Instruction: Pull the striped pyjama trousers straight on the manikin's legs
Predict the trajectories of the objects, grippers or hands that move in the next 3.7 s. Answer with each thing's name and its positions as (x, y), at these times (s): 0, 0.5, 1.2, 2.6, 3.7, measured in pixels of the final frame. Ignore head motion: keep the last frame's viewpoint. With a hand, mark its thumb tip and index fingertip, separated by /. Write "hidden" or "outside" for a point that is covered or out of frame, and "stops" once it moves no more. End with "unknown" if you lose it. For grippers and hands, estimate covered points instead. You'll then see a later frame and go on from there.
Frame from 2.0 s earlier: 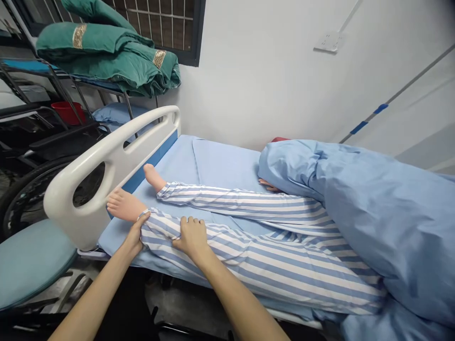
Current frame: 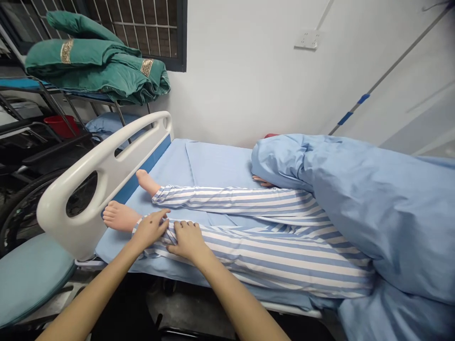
manikin's right leg in striped pyjamas: (235, 201) (235, 201) (233, 200) (244, 176) (231, 195)
left hand: (165, 222)/(169, 214) (171, 220)/(172, 208) (174, 197)/(179, 188) (186, 196)/(186, 189) (167, 192)/(173, 185)
right hand: (168, 247)/(176, 228) (214, 223)/(213, 223) (222, 219)/(219, 213) (239, 188)/(238, 186) (231, 213)/(229, 207)

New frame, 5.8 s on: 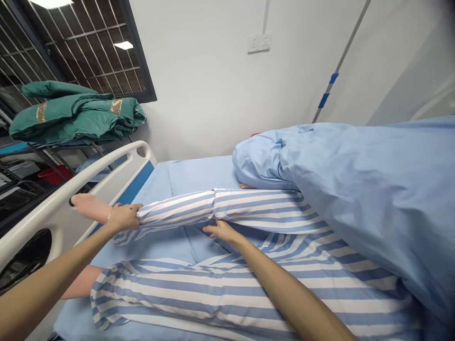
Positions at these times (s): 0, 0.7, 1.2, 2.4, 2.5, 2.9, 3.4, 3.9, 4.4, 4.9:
manikin's right leg in striped pyjamas: (215, 206) (218, 197) (240, 170) (216, 206) (215, 209) (211, 216) (213, 223) (208, 224) (204, 217) (215, 224)
left hand: (135, 223)/(142, 214) (140, 227)/(146, 213) (190, 228)/(188, 220) (140, 246)/(142, 230) (138, 245)/(141, 229) (137, 245)/(138, 232) (137, 242)/(139, 229) (139, 238)/(146, 225) (135, 222)/(142, 210) (142, 232)/(148, 219)
right hand: (204, 229)/(202, 218) (208, 216)/(206, 208) (225, 191)/(224, 177) (211, 215)/(210, 215) (210, 217)/(208, 217) (207, 221)/(207, 223) (201, 248)/(205, 253) (188, 230)/(188, 216) (201, 248)/(199, 236) (201, 253)/(198, 246)

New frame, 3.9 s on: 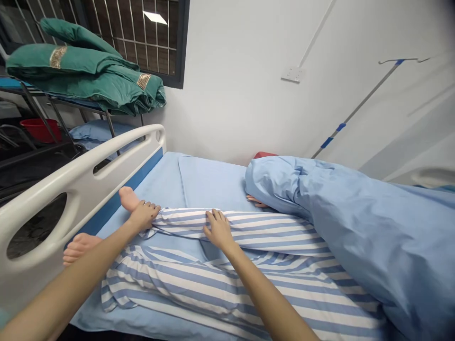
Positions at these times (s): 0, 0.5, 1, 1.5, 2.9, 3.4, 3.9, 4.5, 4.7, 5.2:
manikin's left leg in striped pyjamas: (213, 289) (213, 289) (213, 289) (213, 289) (238, 289) (275, 263) (297, 262) (248, 283) (243, 290) (236, 300)
left hand: (150, 223)/(158, 212) (153, 207)/(160, 197) (154, 219)/(161, 207) (168, 238)/(170, 222) (133, 289)/(148, 265) (205, 303)/(210, 283) (234, 308)/(232, 288) (150, 294)/(165, 268) (137, 298)/(154, 270) (128, 319)/(147, 283)
right hand: (206, 227)/(206, 214) (218, 248)/(216, 236) (218, 252)/(214, 245) (235, 273)/(228, 267) outside outside outside outside outside outside

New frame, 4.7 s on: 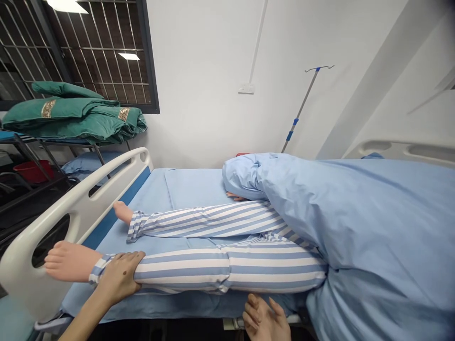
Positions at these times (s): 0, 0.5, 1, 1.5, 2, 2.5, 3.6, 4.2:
manikin's left leg in striped pyjamas: (224, 269) (219, 277) (255, 248) (268, 239) (228, 266) (224, 271) (248, 242) (221, 269)
left hand: (132, 278)/(144, 259) (126, 290)/(139, 268) (184, 280)/(187, 265) (206, 275)/(205, 258) (133, 274)/(148, 253) (128, 281)/(144, 257) (182, 272)/(186, 256) (130, 279)/(142, 262)
right hand: (266, 298)/(257, 300) (261, 300)/(256, 312) (335, 296)/(320, 298) (340, 293)/(326, 290) (272, 299)/(264, 299) (269, 301)/(270, 321) (312, 287)/(304, 296) (258, 293)/(254, 302)

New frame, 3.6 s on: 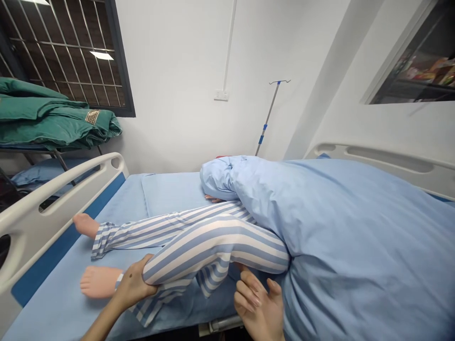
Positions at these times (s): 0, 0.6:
manikin's left leg in striped pyjamas: (220, 242) (197, 274)
left hand: (153, 283)/(157, 266) (93, 301)/(109, 279)
right hand: (267, 278)/(261, 288) (227, 292)/(224, 302)

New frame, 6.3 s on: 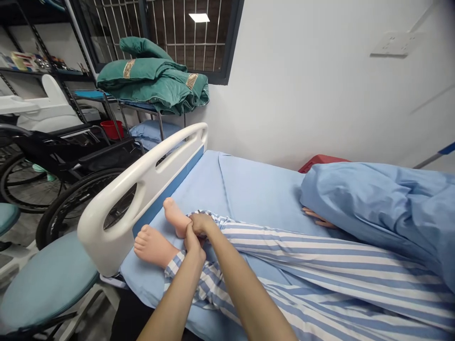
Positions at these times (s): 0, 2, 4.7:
manikin's right leg in striped pyjamas: (288, 249) (302, 259) (304, 259)

